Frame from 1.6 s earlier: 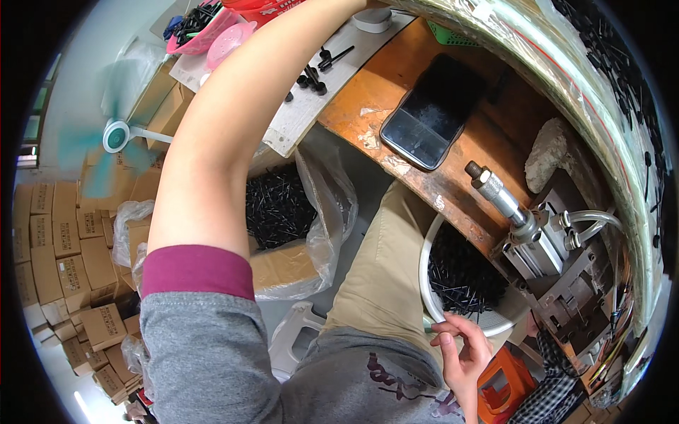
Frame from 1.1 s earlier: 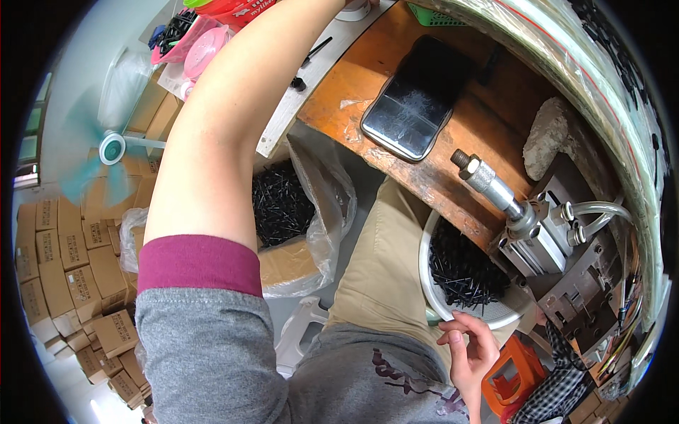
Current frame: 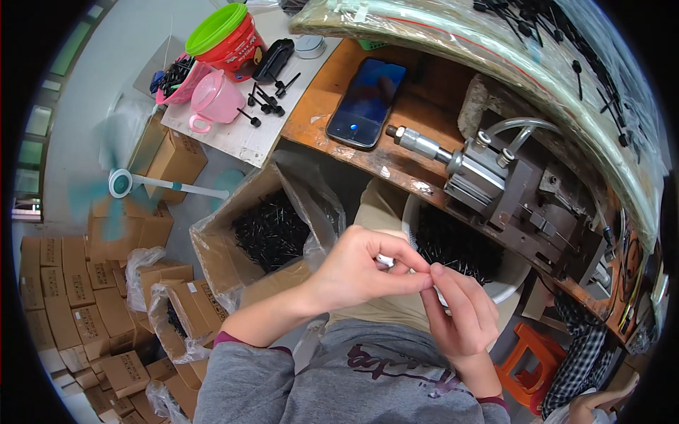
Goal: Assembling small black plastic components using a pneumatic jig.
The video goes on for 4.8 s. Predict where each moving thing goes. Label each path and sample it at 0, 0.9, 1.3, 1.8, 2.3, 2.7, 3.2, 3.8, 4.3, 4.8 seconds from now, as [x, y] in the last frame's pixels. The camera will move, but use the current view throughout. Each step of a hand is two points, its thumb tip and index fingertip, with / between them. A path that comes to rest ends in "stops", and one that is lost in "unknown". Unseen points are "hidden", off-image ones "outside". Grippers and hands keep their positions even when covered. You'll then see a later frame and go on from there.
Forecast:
white wireless earbud: [385, 260] [447, 277] [448, 288] [451, 276] [459, 293] [463, 297] [457, 291] [463, 295] [463, 305] [464, 306]
left hand: [425, 284]/[428, 278] [456, 279]/[464, 224] [459, 282]/[469, 224] [458, 273]/[459, 260] [450, 301]/[467, 277] [451, 306]/[463, 285] [450, 300]/[461, 279] [454, 305]/[463, 284] [454, 314]/[464, 295] [453, 317]/[461, 297]
right hand: [425, 283]/[438, 268] [455, 295]/[467, 279] [451, 296]/[459, 283] [458, 283]/[459, 271] [466, 296]/[476, 282] [467, 303]/[478, 290] [474, 290]/[479, 279] [473, 296]/[476, 281] [476, 299]/[474, 279] [473, 304]/[479, 291]

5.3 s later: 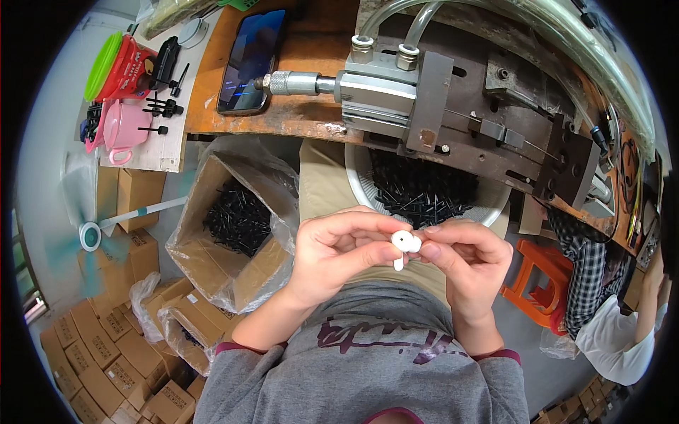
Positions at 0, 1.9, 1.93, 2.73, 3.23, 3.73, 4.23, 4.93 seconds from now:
left hand: [391, 255]/[400, 224] [187, 21]/[177, 27] [186, 20]/[177, 27] [235, 99]/[220, 92] [213, 95]/[196, 91] [392, 257]/[395, 204] [438, 339]/[440, 325] [441, 362]/[438, 347]
right hand: [421, 251]/[426, 231] [432, 249]/[417, 229] [433, 249]/[418, 228] [436, 277]/[403, 247] [442, 315]/[416, 271] [481, 309]/[486, 301] [437, 347]/[436, 341] [429, 326]/[439, 316]

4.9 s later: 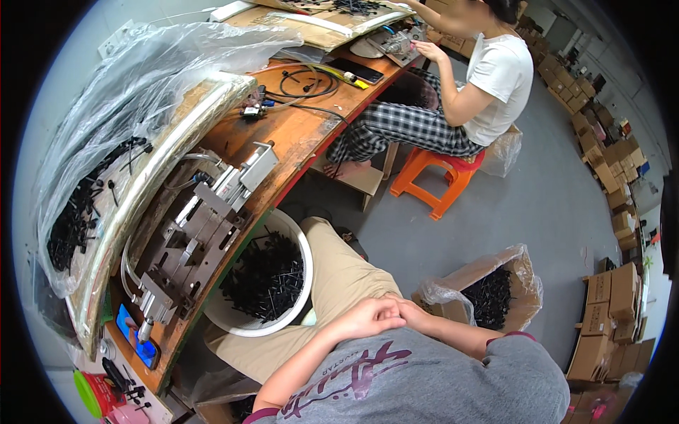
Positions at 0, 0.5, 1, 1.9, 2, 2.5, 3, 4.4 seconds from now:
left hand: [404, 324]/[391, 322] [390, 310]/[370, 304] [401, 295]/[392, 295] [406, 300]/[397, 300] [405, 299]/[396, 300] [404, 300]/[393, 300] [405, 301]/[395, 303] [398, 303]/[389, 304]
right hand: [385, 320]/[379, 308] [392, 304]/[393, 294] [383, 305]/[379, 297] [374, 288]/[368, 283] [373, 287]/[367, 282] [382, 298]/[376, 294] unknown

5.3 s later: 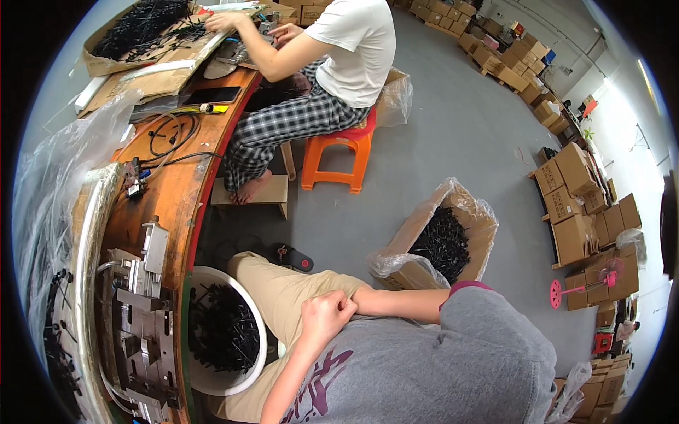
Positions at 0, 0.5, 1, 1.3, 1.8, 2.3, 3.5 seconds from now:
bunch of keys with black fob: hidden hidden [344, 300] [265, 308] [216, 356] [215, 376] hidden
left hand: [349, 302]/[341, 307] [342, 301]/[333, 306] [337, 304]/[328, 307] [245, 325]/[249, 313] [214, 382]/[210, 373] [218, 396]/[213, 393] outside
right hand: [334, 306]/[330, 302] [336, 307]/[334, 306] [359, 294]/[360, 292] [262, 315]/[248, 297] [218, 363]/[201, 345] [229, 387]/[205, 373] outside

